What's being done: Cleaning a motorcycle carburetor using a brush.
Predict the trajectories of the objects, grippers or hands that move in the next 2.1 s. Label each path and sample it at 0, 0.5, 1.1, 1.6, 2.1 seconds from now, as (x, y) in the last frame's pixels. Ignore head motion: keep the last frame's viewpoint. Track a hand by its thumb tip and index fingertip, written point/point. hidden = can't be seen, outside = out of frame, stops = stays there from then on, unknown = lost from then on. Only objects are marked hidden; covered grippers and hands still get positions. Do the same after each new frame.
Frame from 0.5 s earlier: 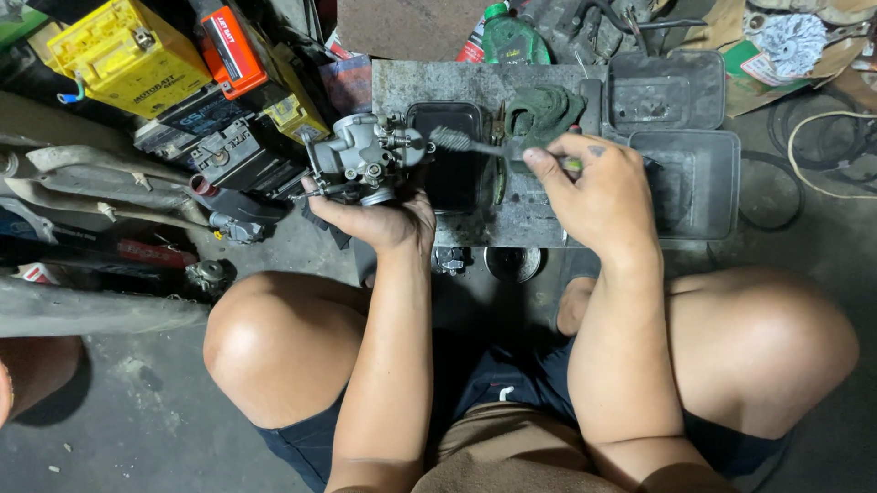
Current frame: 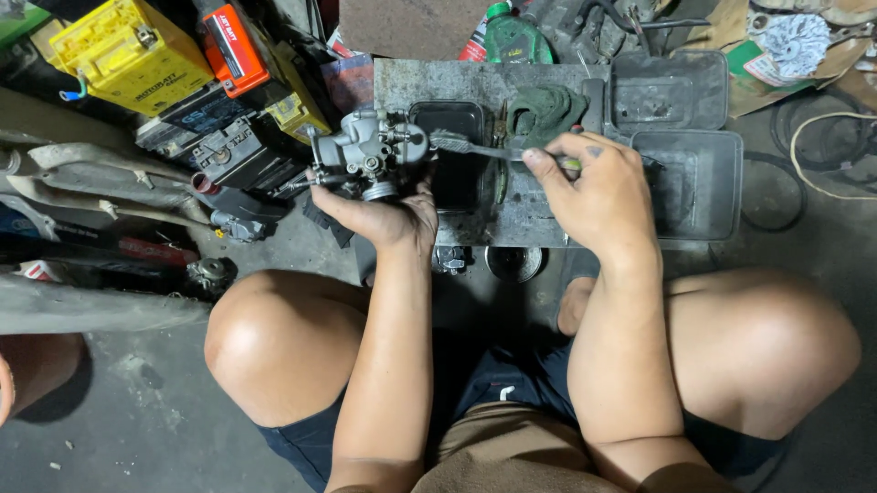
silver motorcycle carburetor: (370, 153) (393, 143) stops
gray brush with green grip: (502, 152) (483, 165) (490, 163) (494, 170) (486, 168)
left hand: (309, 174)/(355, 136) (313, 147)/(381, 122) (304, 141)/(385, 117) (295, 130)/(385, 110) (303, 143)/(379, 111)
right hand: (534, 151)/(541, 164) (506, 162)/(517, 170) (514, 156)/(522, 165) (523, 162)/(526, 184) (511, 157)/(518, 169)

